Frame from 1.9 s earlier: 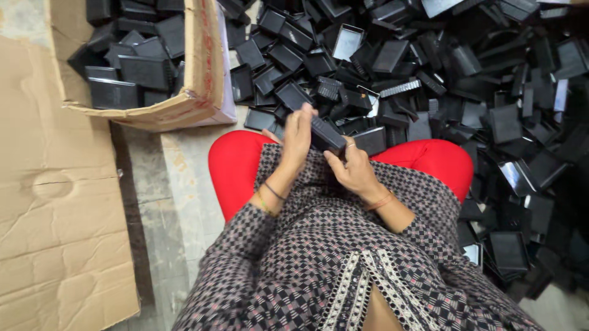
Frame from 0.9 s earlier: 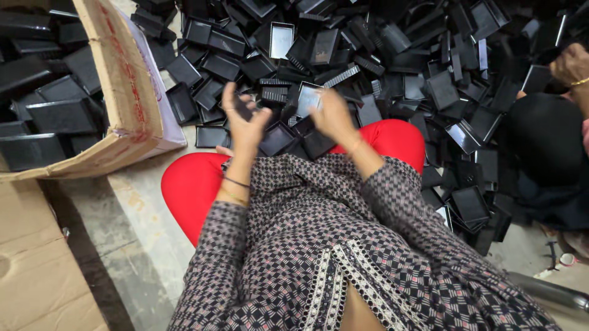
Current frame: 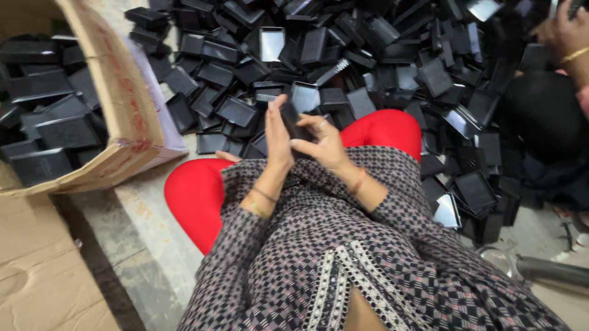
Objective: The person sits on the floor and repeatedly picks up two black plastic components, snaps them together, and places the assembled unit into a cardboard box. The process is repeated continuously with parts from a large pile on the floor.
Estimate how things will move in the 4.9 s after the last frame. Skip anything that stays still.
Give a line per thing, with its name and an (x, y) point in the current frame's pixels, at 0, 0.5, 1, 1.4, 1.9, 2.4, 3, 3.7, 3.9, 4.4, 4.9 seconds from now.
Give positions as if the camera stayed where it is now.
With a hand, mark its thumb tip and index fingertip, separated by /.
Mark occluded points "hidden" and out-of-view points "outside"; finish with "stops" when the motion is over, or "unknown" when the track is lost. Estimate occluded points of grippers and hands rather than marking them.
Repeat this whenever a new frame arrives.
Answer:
black plastic case half: (291, 123) (255, 148) hidden hidden hidden hidden hidden hidden hidden hidden hidden
black plastic case half: (302, 131) (257, 151) hidden hidden hidden hidden hidden hidden hidden hidden hidden
black plastic case half: hidden hidden hidden (312, 150) (266, 170) (267, 148) (259, 140) (258, 141) (157, 122) hidden hidden
black plastic case half: hidden hidden hidden hidden hidden (305, 137) (276, 128) (260, 140) (157, 119) hidden hidden
left hand: (274, 107)/(282, 97) (261, 140)/(252, 114) (194, 99)/(142, 71) (296, 116)/(326, 122) (251, 149)/(268, 124) (258, 115)/(271, 114) (232, 114)/(254, 112) (262, 134)/(254, 105) (172, 123)/(144, 93) (290, 122)/(250, 88) (220, 108)/(245, 102)
right hand: (294, 144)/(298, 124) (275, 161)/(272, 150) (356, 95)/(367, 70) (328, 140)/(321, 113) (372, 84)/(380, 78) (312, 100)/(313, 102) (276, 153)/(283, 119) (269, 150)/(264, 138) (317, 107)/(320, 101) (302, 121)/(306, 119) (324, 97)/(338, 78)

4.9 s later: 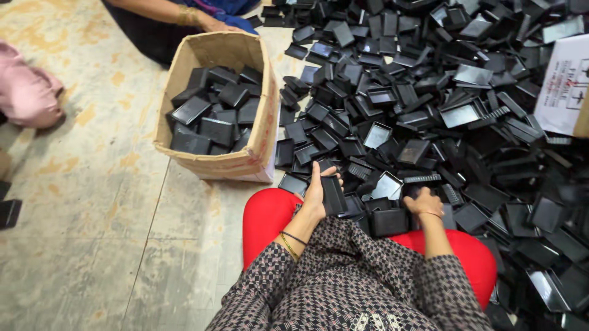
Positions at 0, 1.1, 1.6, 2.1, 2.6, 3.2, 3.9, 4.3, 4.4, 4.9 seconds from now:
black plastic case half: (332, 195) (351, 197) (341, 213) (218, 107) hidden hidden hidden hidden hidden hidden
black plastic case half: (414, 191) (356, 195) (344, 214) (219, 108) hidden hidden hidden hidden hidden hidden
black plastic case half: hidden hidden hidden hidden (342, 217) (336, 258) (364, 211) (344, 196) (349, 197) (343, 204)
black plastic case half: hidden hidden hidden (386, 199) (393, 216) hidden hidden hidden hidden hidden
black plastic case half: hidden hidden hidden hidden hidden (467, 173) (381, 193) (363, 190) (359, 193) (345, 204)
left hand: (314, 164)/(335, 169) (333, 168)/(356, 173) (336, 184)/(331, 187) (254, 114)/(228, 102) (359, 210)/(359, 195) (347, 249)/(356, 249) (368, 181)/(375, 190) (330, 168)/(354, 165) (328, 166)/(353, 163) (349, 200)/(344, 180)
right hand: (401, 197)/(421, 187) (354, 212)/(359, 192) (340, 234)/(346, 215) (398, 193)/(397, 185) (382, 231)/(398, 207) (463, 175)/(479, 163) (384, 211)/(393, 195) (358, 207)/(369, 187) (352, 208)/(362, 189) (359, 215)/(355, 206)

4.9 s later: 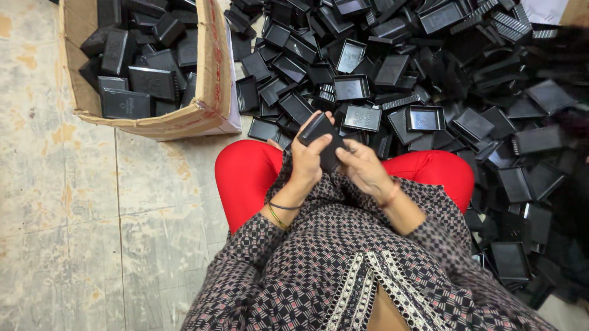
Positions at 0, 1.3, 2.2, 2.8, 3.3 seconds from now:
black plastic case half: hidden (324, 124) (339, 127) (329, 111) (250, 77)
black plastic case half: hidden (417, 77) (368, 116) (331, 109) (252, 76)
left hand: (327, 137)/(318, 115) (320, 107)/(326, 91) (319, 97)/(344, 98) (339, 109)/(330, 91) (256, 85)/(239, 63)
right hand: (339, 150)/(334, 141) (401, 80)/(413, 84) (370, 127)/(378, 111) (340, 135)/(344, 114) (331, 122)/(334, 109)

